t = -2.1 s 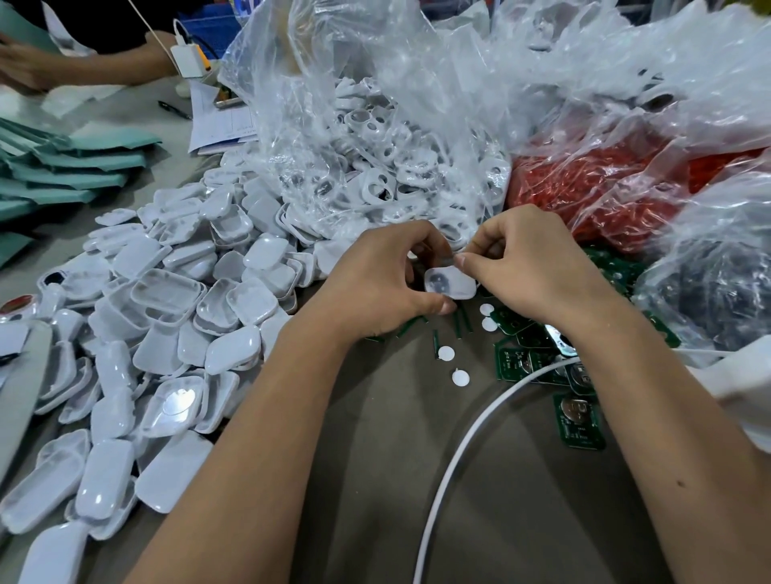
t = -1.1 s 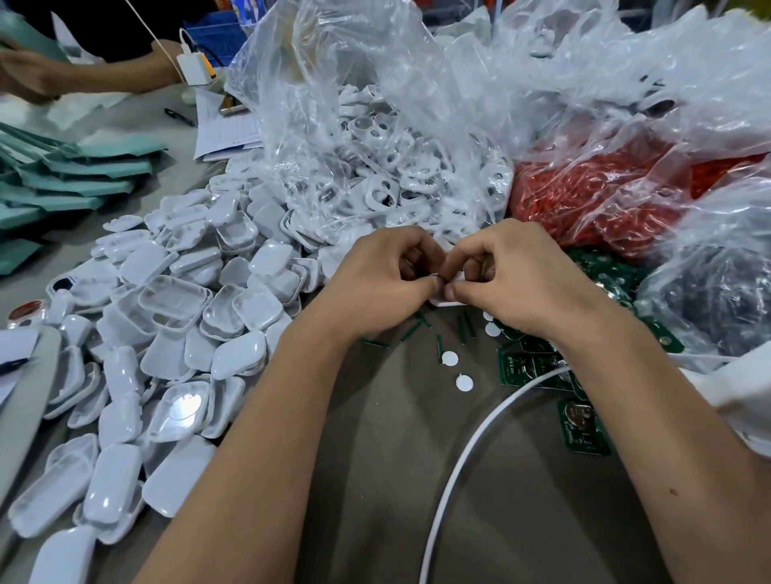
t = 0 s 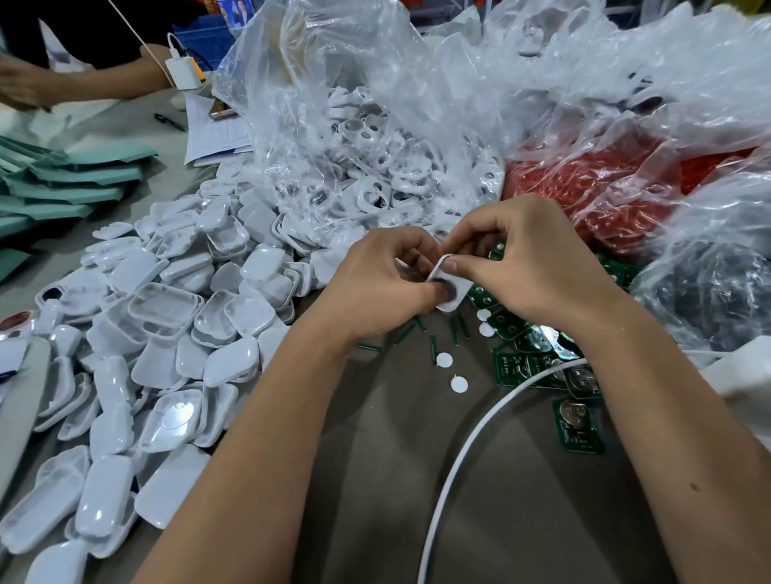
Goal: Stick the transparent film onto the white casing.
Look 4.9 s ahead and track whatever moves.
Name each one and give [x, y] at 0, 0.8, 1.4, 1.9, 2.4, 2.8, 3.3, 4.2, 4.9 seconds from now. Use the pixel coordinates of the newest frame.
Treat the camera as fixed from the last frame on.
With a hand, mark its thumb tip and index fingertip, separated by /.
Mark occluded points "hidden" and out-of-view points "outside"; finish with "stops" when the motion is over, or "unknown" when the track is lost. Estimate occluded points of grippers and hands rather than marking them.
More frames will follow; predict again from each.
white casing with loop: [449, 284] [433, 241] [438, 224] [419, 212] [425, 220] [429, 227] [421, 220] stops
small transparent film: [447, 290] [447, 262] [447, 236] [431, 212] [437, 216] [438, 221] [433, 223] stops
left hand: [449, 290]/[443, 275] [434, 256]/[427, 239] [447, 240]/[468, 200] [432, 252]/[431, 186] [438, 261]/[436, 195] [441, 264]/[439, 204] [430, 262]/[435, 188] [417, 230]/[433, 193] [418, 233]/[441, 184]
right hand: [445, 268]/[443, 260] [443, 243]/[449, 243] [453, 221]/[470, 209] [478, 171]/[455, 189] [434, 228]/[435, 213] [436, 238]/[440, 227] [509, 145]/[459, 165] [458, 190]/[454, 220] [467, 186]/[459, 221]

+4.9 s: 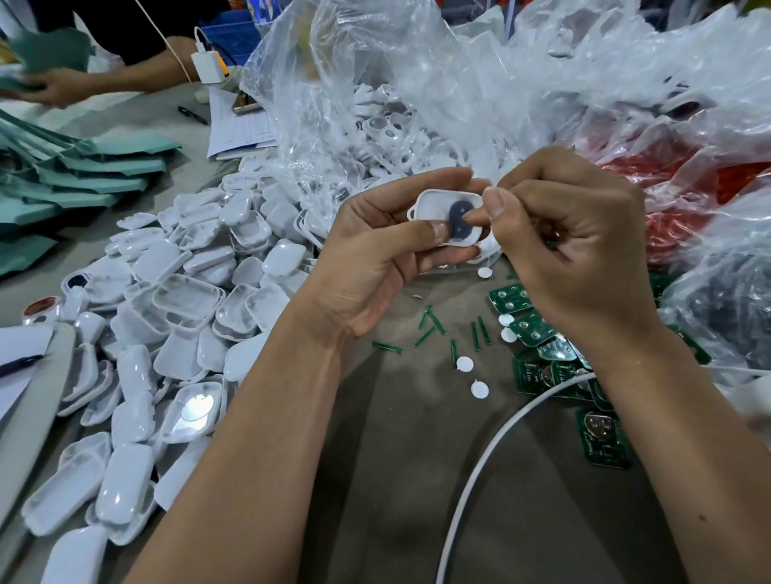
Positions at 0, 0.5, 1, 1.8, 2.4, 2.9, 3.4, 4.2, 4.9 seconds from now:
white casing with loop: [448, 218] [448, 220] [436, 226] [426, 241] [424, 236] [442, 215] [455, 204] [463, 211] [449, 225]
small transparent film: [460, 219] [458, 223] [444, 228] hidden hidden hidden [465, 210] [475, 213] hidden
left hand: [445, 234]/[472, 185] [438, 227]/[465, 190] [424, 229]/[459, 199] [424, 237]/[450, 220] [416, 238]/[456, 209] [431, 211]/[458, 206] [458, 210]/[474, 200] [466, 213]/[478, 200] [465, 246]/[467, 210]
right hand: [498, 188]/[487, 223] [493, 190]/[475, 223] [453, 231]/[456, 233] [441, 251]/[450, 259] [446, 245]/[448, 251] [466, 208]/[455, 226] [510, 176]/[477, 180] [496, 187]/[462, 194] [485, 296]/[514, 285]

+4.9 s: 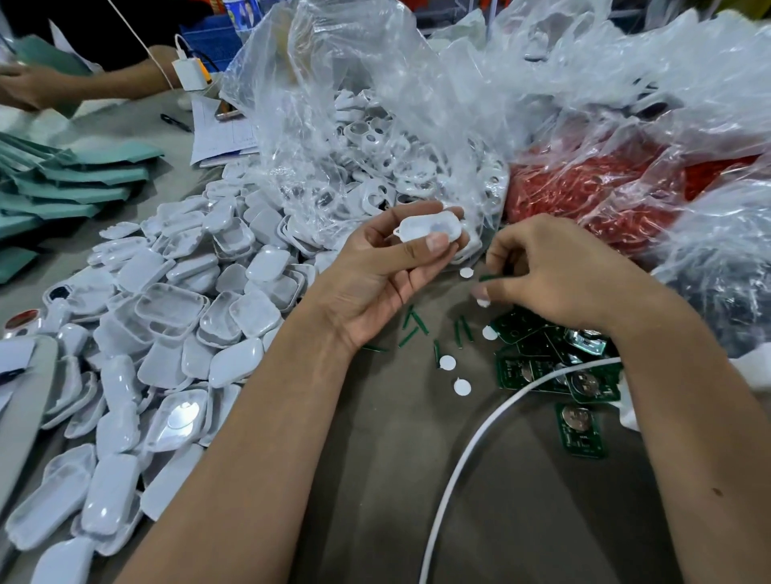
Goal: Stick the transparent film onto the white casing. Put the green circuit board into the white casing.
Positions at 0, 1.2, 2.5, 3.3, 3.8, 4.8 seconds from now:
white casing with loop: [428, 228] [424, 218] [448, 232] [448, 234] [453, 241] [452, 230]
green circuit board: [492, 284] [502, 276] [458, 223] [452, 232] [456, 240] [453, 231]
left hand: [444, 248]/[445, 213] [439, 232]/[438, 199] [482, 258]/[452, 214] [476, 261]/[449, 221] [476, 271]/[456, 223] [455, 247]/[452, 211]
right hand: [467, 296]/[494, 284] [486, 249]/[490, 265] [463, 196]/[473, 197] [453, 214]/[471, 208] [447, 224]/[471, 217] [452, 228]/[477, 226]

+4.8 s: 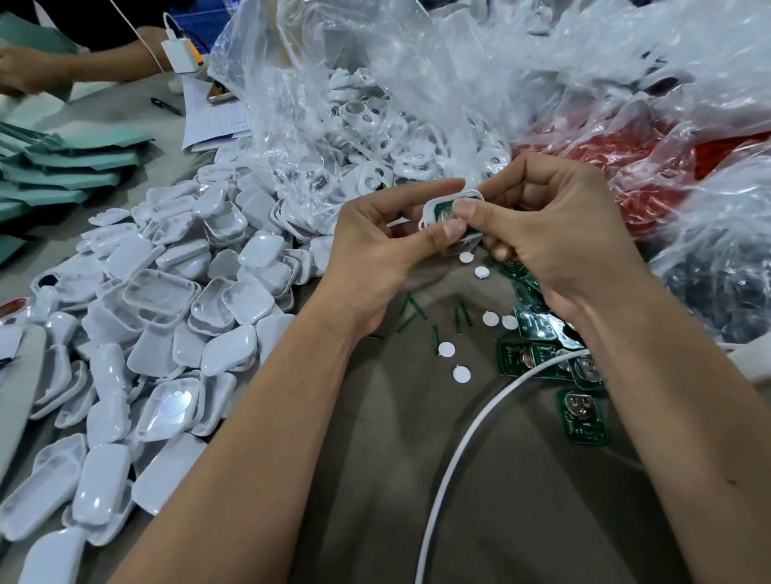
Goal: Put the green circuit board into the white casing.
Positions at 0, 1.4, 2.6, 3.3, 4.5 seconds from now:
white casing with loop: [452, 212] [444, 226] [447, 224] [445, 219] [451, 221]
left hand: [455, 230]/[451, 192] [431, 219]/[452, 203] [442, 229]/[455, 206] [441, 224]/[452, 199] [449, 225]/[462, 201]
right hand: [452, 209]/[477, 207] [444, 231]/[447, 211] [443, 231]/[455, 214] [460, 213]/[470, 212] [469, 210]/[479, 214]

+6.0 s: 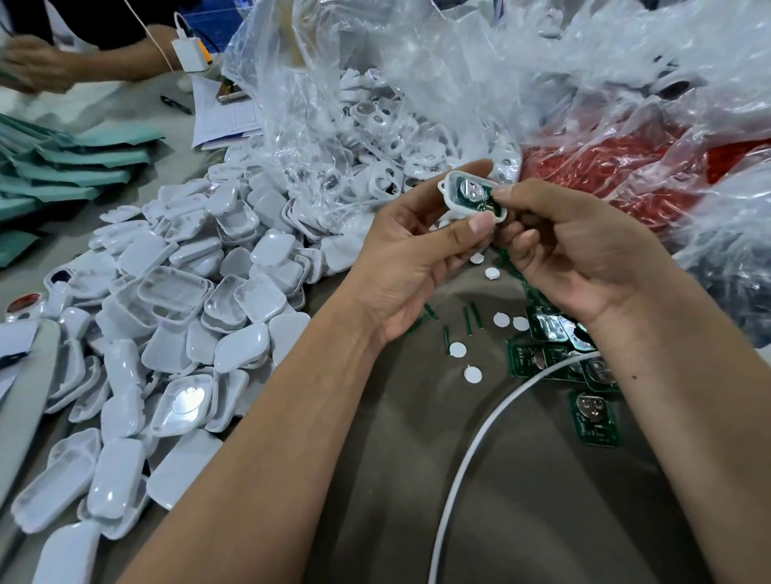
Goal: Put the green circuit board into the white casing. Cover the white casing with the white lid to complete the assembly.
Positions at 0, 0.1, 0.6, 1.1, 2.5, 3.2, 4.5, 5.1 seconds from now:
white casing with loop: [473, 197] [474, 198] [464, 202] [464, 210] [458, 214] [237, 139] [431, 188] [454, 196]
green circuit board: [477, 196] [477, 196] [468, 201] [469, 209] [464, 215] [238, 136] [435, 187] [459, 196]
white plastic lid: [288, 335] [288, 335] [288, 335] [288, 335] [288, 335] [288, 335] [506, 193] [550, 149]
left hand: [483, 228]/[485, 178] [485, 225]/[487, 177] [480, 240]/[480, 192] [482, 249]/[477, 199] [480, 245]/[469, 202] [272, 151]/[261, 136] [453, 216]/[445, 170] [465, 233]/[473, 169]
right hand: [492, 191]/[497, 195] [491, 192]/[501, 195] [472, 192]/[478, 188] [469, 202]/[479, 204] [492, 162]/[469, 202] [301, 382]/[278, 325] [510, 184]/[513, 168] [544, 163]/[552, 137]

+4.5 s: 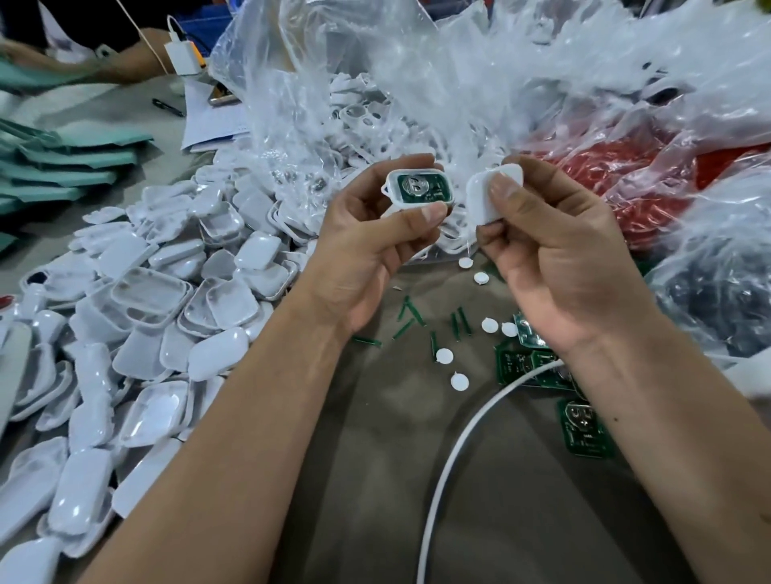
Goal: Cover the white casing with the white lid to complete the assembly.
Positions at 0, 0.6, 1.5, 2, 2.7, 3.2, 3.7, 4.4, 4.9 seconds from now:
white casing with loop: [418, 189] [441, 197] [448, 202] [455, 214] [466, 221] [477, 222] stops
green circuit board: [423, 188] [446, 198] [451, 203] hidden hidden hidden hidden hidden hidden
white plastic lid: [494, 194] [538, 150] [480, 184] [467, 195] [472, 215] [483, 217] stops
left hand: [441, 218]/[433, 171] [453, 236]/[461, 170] [475, 235]/[448, 185] [479, 231]/[454, 192] [486, 247]/[463, 201] [499, 250]/[476, 203] [493, 247]/[473, 199] [488, 245]/[471, 199] [481, 237]/[478, 191]
right hand: [498, 185]/[501, 169] [533, 164]/[541, 138] [492, 176]/[499, 161] [480, 181]/[490, 169] [469, 197]/[490, 198] [474, 200]/[498, 199] [477, 197]/[498, 194] stops

